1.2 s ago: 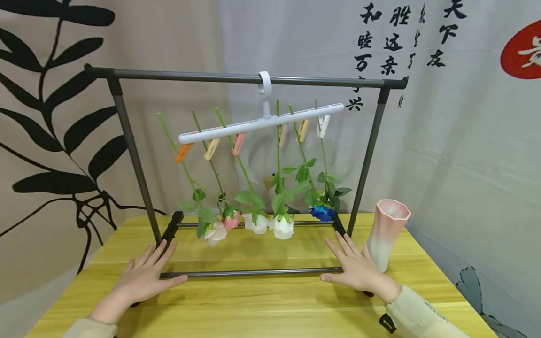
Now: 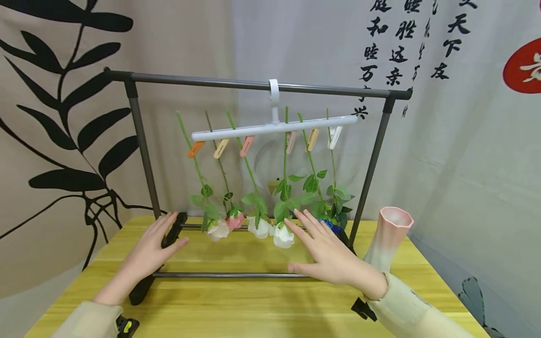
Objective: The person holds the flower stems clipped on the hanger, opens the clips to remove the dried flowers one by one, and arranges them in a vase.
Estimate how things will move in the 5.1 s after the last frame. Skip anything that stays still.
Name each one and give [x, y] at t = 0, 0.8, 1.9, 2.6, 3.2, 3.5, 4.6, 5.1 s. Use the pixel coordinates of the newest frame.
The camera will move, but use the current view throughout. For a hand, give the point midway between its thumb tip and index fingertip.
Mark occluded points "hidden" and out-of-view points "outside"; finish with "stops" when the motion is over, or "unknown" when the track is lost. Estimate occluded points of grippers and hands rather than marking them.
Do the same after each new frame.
cream rose with pink center: [207, 195] [207, 195] [202, 190] [201, 191] [202, 196] [199, 199] [187, 199] [179, 200]
left hand: [178, 224] [181, 164] [194, 161] [191, 163] [190, 166] [189, 167] [181, 175] [173, 177]
right hand: [281, 241] [235, 192] [212, 151] [198, 150] [197, 143] [194, 140] [190, 141] [187, 139]

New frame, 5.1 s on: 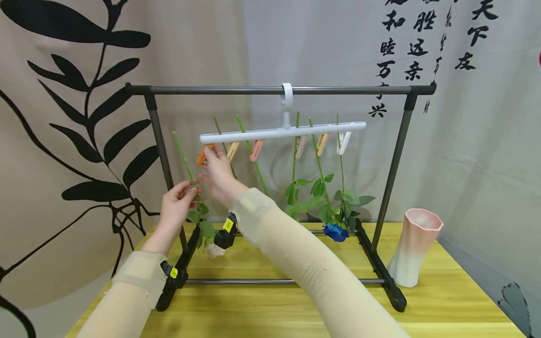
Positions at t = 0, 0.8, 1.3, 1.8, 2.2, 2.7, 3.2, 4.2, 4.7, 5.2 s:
cream rose with pink center: [199, 207] [192, 214] [193, 225] [206, 238] [224, 238] [230, 238] [232, 244] [287, 216] [306, 204] [320, 181]
left hand: [192, 184] [187, 191] [189, 199] [204, 203] [223, 215] [232, 214] [237, 217] [218, 171] [226, 161] [219, 157]
right hand: [204, 146] [202, 163] [198, 186] [220, 205] [228, 196] [236, 199] [239, 200] [327, 177] [359, 173] [374, 167]

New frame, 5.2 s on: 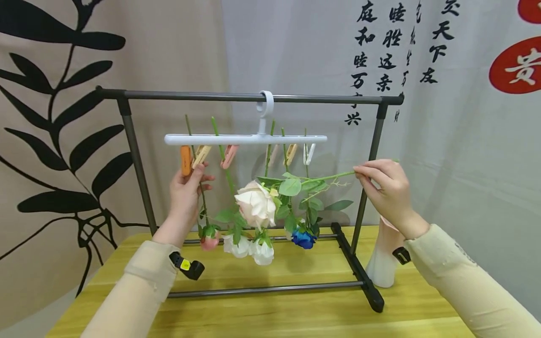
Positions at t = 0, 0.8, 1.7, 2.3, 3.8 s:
cream rose with pink center: [300, 186] [360, 141] [395, 161] [383, 166] [375, 177]
right hand: [350, 171] [383, 176] [391, 199] [388, 206] [378, 218]

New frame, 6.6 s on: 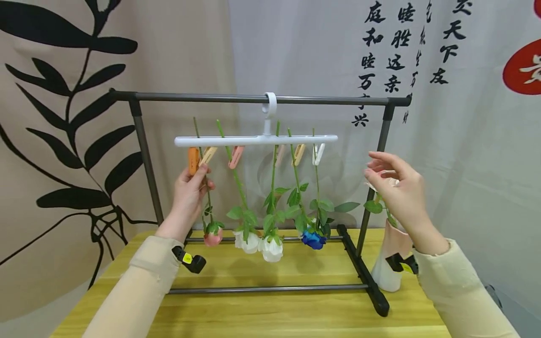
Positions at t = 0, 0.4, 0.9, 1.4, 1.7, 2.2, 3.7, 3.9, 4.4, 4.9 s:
pink rose: [209, 199] [209, 199] [213, 198] [212, 198] [213, 198] [216, 201] [203, 230] [203, 235] [203, 243] [206, 254]
pale yellow clip: [207, 157] [207, 157] [207, 157] [207, 157] [209, 158] [208, 162] [204, 163] [203, 161] [207, 159] [219, 149]
left hand: [202, 165] [203, 165] [208, 168] [206, 172] [207, 172] [207, 175] [202, 208] [202, 211] [200, 218] [204, 226]
right hand: [363, 163] [282, 167] [227, 161] [211, 153] [210, 149] [209, 149] [205, 150] [204, 150] [205, 157] [216, 176]

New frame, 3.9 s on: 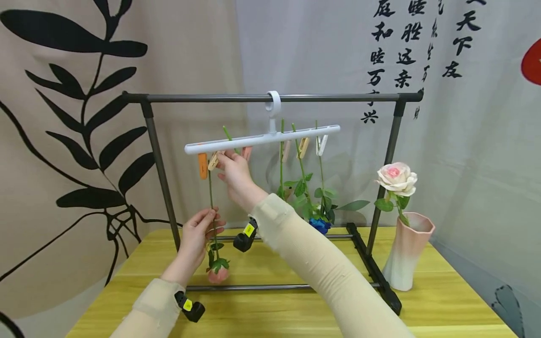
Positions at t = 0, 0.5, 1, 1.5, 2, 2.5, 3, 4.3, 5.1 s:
pink rose: [214, 233] [214, 241] [216, 252] [220, 252] [225, 253] [229, 253] [232, 249] [238, 172] [347, 101]
pale yellow clip: [213, 161] [218, 159] [225, 151] stops
left hand: [212, 210] [211, 217] [214, 224] [222, 226] [228, 228] [234, 230] [227, 220] unknown
right hand: [213, 150] [215, 156] [225, 176] [229, 204] [230, 211] [233, 215] [242, 206] [305, 144] [372, 135]

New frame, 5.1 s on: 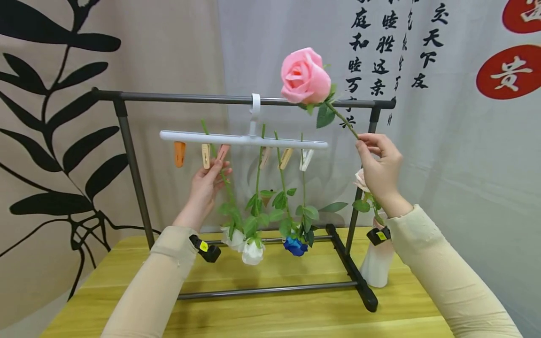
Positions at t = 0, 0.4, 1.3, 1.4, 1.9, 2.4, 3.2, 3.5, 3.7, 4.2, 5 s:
pink rose: [330, 106] [372, 97] [401, 142] [401, 145] [394, 154] [386, 165] [388, 197] stops
right hand: [353, 139] [378, 146] [394, 189] [394, 191] [392, 200] [388, 210] [381, 210] [382, 210] [386, 208] [381, 175] [237, 159]

